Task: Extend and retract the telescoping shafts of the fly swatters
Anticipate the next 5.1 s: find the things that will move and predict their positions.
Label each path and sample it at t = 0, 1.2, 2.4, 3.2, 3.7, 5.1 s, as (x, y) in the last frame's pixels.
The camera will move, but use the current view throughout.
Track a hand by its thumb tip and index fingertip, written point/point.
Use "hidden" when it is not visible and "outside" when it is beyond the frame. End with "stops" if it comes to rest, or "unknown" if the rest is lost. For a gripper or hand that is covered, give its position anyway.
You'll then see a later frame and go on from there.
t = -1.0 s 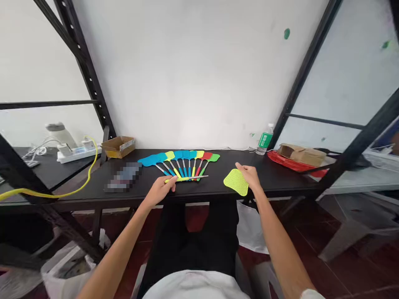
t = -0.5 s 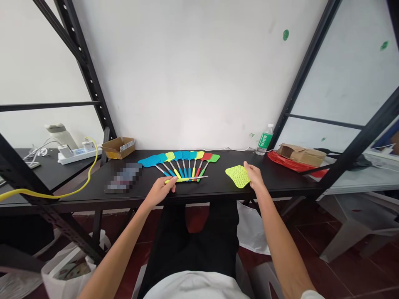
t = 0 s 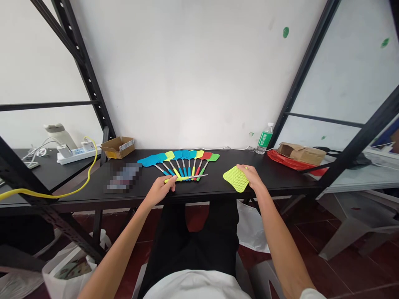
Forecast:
yellow-green fly swatter head: (236, 179) (252, 158) (250, 158) (223, 158) (219, 160) (219, 162)
yellow-handled telescoping shaft: (185, 178) (170, 159) (175, 164) (178, 168) stops
left hand: (176, 177)/(172, 190) (159, 167)/(161, 175) (163, 169)/(165, 178) (166, 171)/(167, 181) stops
right hand: (236, 165)/(236, 169) (251, 164)/(254, 164) (246, 162)/(249, 163) (223, 164)/(225, 166) (222, 165)/(223, 167) (226, 162)/(225, 163)

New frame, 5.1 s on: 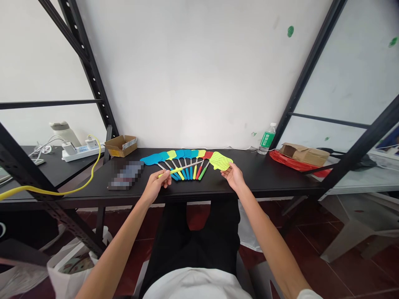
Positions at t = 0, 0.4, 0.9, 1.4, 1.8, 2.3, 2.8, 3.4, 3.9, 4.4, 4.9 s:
yellow-green fly swatter head: (220, 161) (224, 159) (236, 161) (236, 158) (227, 160) (220, 164) stops
yellow-handled telescoping shaft: (180, 169) (180, 169) (180, 169) (180, 169) (182, 169) (184, 171) (185, 171) (186, 172) stops
left hand: (170, 171)/(170, 181) (170, 171)/(170, 181) (170, 171)/(170, 181) (170, 171)/(170, 182) (171, 172)/(171, 182) (173, 173)/(173, 183) (174, 175)/(173, 184) (175, 175)/(175, 182) stops
right hand: (228, 162)/(227, 163) (230, 161)/(229, 162) (241, 161)/(241, 162) (238, 163)/(240, 163) (227, 166)/(231, 159) (224, 170)/(224, 159) (224, 170)/(224, 159) (225, 170)/(224, 159) stops

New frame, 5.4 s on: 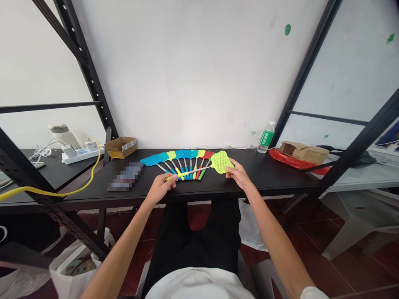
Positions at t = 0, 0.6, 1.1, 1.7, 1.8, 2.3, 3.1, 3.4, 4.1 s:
right hand: (226, 167)/(224, 158) (226, 167)/(225, 160) (225, 167)/(224, 160) (225, 168)/(223, 161) (225, 168)/(223, 161) (221, 168)/(220, 161) (219, 168)/(217, 164) (218, 167)/(217, 161) (226, 161)/(222, 158)

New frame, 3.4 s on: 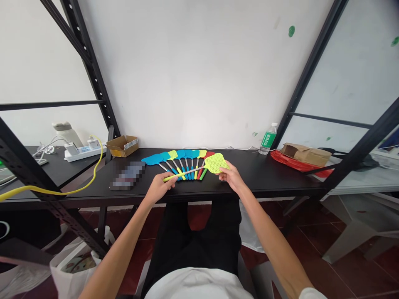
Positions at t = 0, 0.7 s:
right hand: (219, 168)/(218, 162) (227, 162)/(223, 159)

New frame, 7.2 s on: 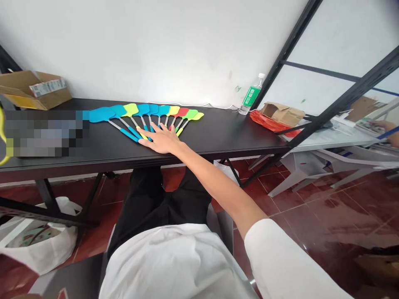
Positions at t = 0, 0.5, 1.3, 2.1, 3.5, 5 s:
blue fly swatter: (110, 121) (110, 121) (110, 121) (110, 124) (154, 112) (164, 113)
right hand: (140, 140)/(140, 128) (141, 140)/(139, 128) (136, 139)/(137, 127) (137, 141)/(137, 129) (157, 109)/(153, 107) (164, 102)/(164, 111)

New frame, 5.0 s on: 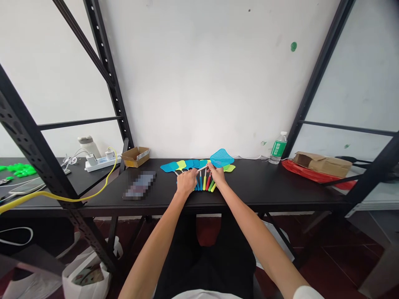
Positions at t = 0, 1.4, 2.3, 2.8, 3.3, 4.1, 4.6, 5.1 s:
right hand: (208, 162)/(207, 166) (214, 160)/(211, 165) (216, 160)/(212, 166) (217, 160)/(214, 166) (218, 159)/(214, 165) stops

